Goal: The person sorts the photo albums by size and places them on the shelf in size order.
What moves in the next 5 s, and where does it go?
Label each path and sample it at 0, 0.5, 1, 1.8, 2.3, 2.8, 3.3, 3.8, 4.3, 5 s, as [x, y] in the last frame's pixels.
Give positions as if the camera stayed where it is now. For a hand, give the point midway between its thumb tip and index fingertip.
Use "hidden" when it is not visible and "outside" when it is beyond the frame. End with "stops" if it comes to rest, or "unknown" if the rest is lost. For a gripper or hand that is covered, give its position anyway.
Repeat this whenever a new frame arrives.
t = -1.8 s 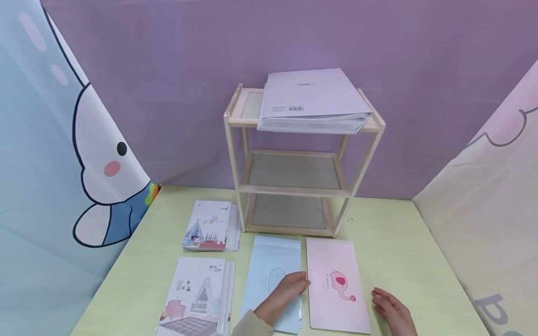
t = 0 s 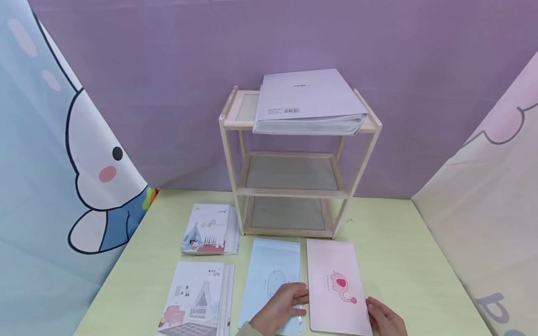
right hand: [365, 303] [363, 306] [357, 302] [354, 307] [352, 311] [351, 312] [351, 313] [352, 313] stops

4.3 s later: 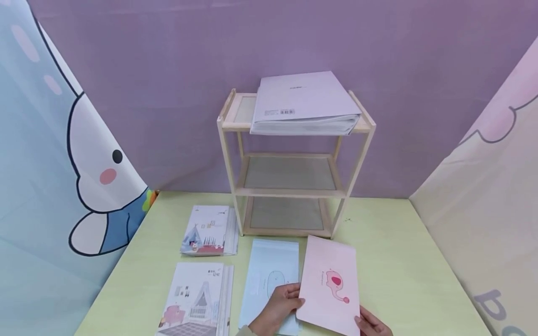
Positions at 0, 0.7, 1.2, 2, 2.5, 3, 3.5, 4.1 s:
pink elephant photo album: [330, 283] [330, 282] [327, 281] [324, 275] [322, 271] [323, 267] [321, 262] [317, 255]
left hand: [305, 295] [304, 298] [300, 298] [296, 294] [295, 290] [294, 289] [292, 284] [288, 281]
right hand: [352, 312] [354, 310] [353, 309] [355, 301] [355, 298] [358, 297] [357, 291] [355, 284]

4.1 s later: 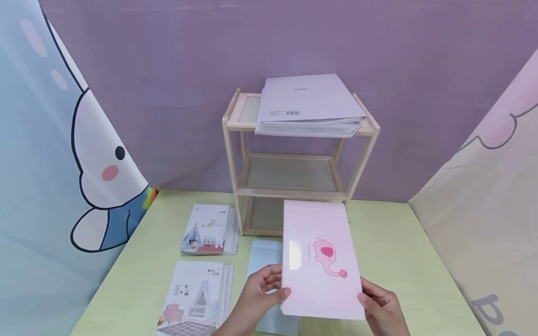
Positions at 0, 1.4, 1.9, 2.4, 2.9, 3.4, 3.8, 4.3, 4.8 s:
pink elephant photo album: [319, 256] [319, 237] [319, 228] [315, 217] [315, 210] [314, 203] [314, 197] [315, 191] [316, 185]
left hand: [290, 281] [290, 259] [289, 248] [285, 237] [285, 229] [285, 221] [285, 215] [288, 207] [290, 199]
right hand: [356, 285] [357, 266] [355, 255] unknown

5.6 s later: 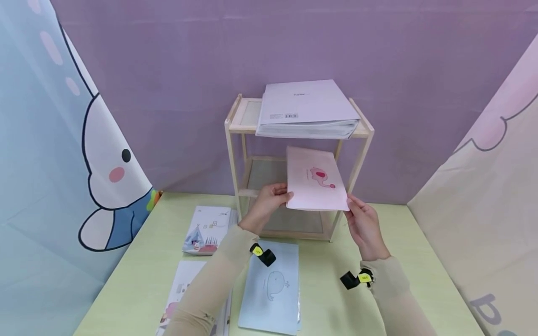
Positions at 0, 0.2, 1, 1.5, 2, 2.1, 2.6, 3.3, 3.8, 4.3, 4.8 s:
right hand: [345, 194] [347, 194] [345, 190] [344, 191] [345, 197] [345, 197] [344, 198] [344, 199] [345, 199] [346, 200] [346, 208]

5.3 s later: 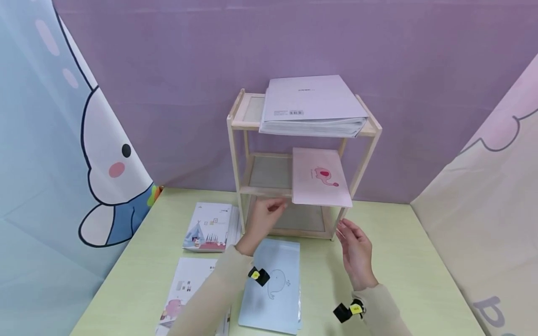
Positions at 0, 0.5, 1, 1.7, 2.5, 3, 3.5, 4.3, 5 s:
left hand: [285, 204] [273, 219] [265, 231] [253, 244] [246, 255] [245, 261] [246, 264] [247, 269] [248, 272]
right hand: [341, 223] [324, 241] [318, 251] [310, 265] [306, 272] [303, 278] [303, 279] [304, 286] [303, 289]

